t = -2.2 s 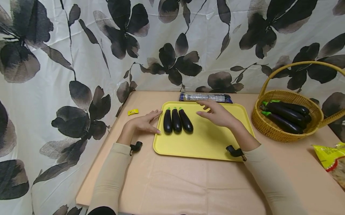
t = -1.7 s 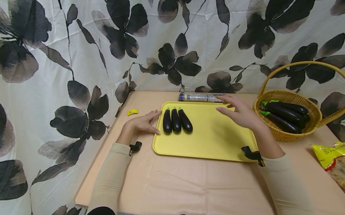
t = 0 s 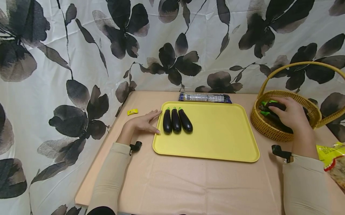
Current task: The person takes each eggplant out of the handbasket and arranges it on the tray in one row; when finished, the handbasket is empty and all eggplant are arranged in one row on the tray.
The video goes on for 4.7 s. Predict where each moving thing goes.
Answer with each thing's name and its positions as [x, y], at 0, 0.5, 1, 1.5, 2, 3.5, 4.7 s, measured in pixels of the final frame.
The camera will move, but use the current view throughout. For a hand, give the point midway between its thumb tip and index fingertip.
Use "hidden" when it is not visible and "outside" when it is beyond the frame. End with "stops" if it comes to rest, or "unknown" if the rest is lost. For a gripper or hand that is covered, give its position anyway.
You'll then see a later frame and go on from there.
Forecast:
dark eggplant with green stem: [282, 111] [282, 108] [282, 108] [282, 109] [280, 105] [241, 108] [210, 114]
right hand: [271, 100] [274, 104] [277, 108] [279, 106] [277, 99] [237, 100] [204, 109]

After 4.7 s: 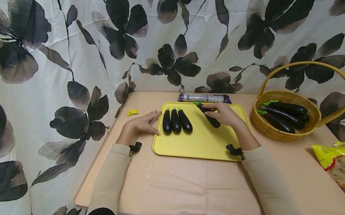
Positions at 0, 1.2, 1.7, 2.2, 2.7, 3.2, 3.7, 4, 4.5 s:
dark eggplant with green stem: [209, 115] [199, 121] [197, 121] [195, 121] stops
right hand: [203, 110] [193, 118] [192, 118] [190, 117] [189, 117] [191, 112] [200, 107] [210, 106] [229, 99]

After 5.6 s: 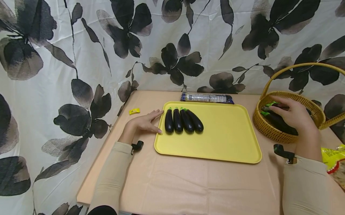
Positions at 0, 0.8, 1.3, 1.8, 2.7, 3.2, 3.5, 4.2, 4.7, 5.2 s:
dark eggplant with green stem: [280, 123] [280, 123] [280, 123] [279, 122] [278, 118] [273, 115] [267, 112] [245, 106] [232, 111] [219, 118]
right hand: [271, 101] [279, 112] [277, 116] [277, 118] [276, 109] [271, 106] [264, 103] [242, 98] [228, 103] [215, 110]

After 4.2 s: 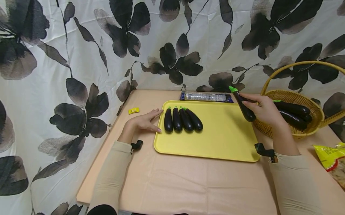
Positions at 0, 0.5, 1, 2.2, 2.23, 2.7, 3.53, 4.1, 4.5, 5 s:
dark eggplant with green stem: [244, 105] [230, 111] [218, 117] [208, 122] [208, 122] [206, 120] stops
right hand: [241, 97] [227, 103] [214, 110] [202, 116] [203, 116] [203, 116] [202, 114] [218, 104] [239, 96] [256, 94]

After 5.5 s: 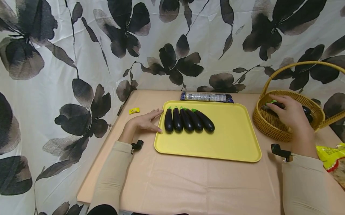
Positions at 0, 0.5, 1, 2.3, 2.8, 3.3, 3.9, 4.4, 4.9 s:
long eggplant with purple stem: [273, 110] [273, 110] [281, 114] [281, 119] [280, 115] [281, 111] [269, 107] [246, 106] [230, 113]
right hand: [270, 99] [278, 106] [280, 109] [276, 114] [279, 109] [279, 103] [267, 101] [244, 100] [227, 106]

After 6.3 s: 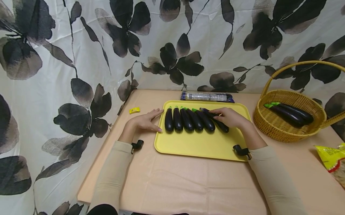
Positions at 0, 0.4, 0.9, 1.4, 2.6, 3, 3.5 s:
right hand: [211, 114] [211, 115] [210, 114] [222, 102] [272, 92] [278, 98] [282, 105]

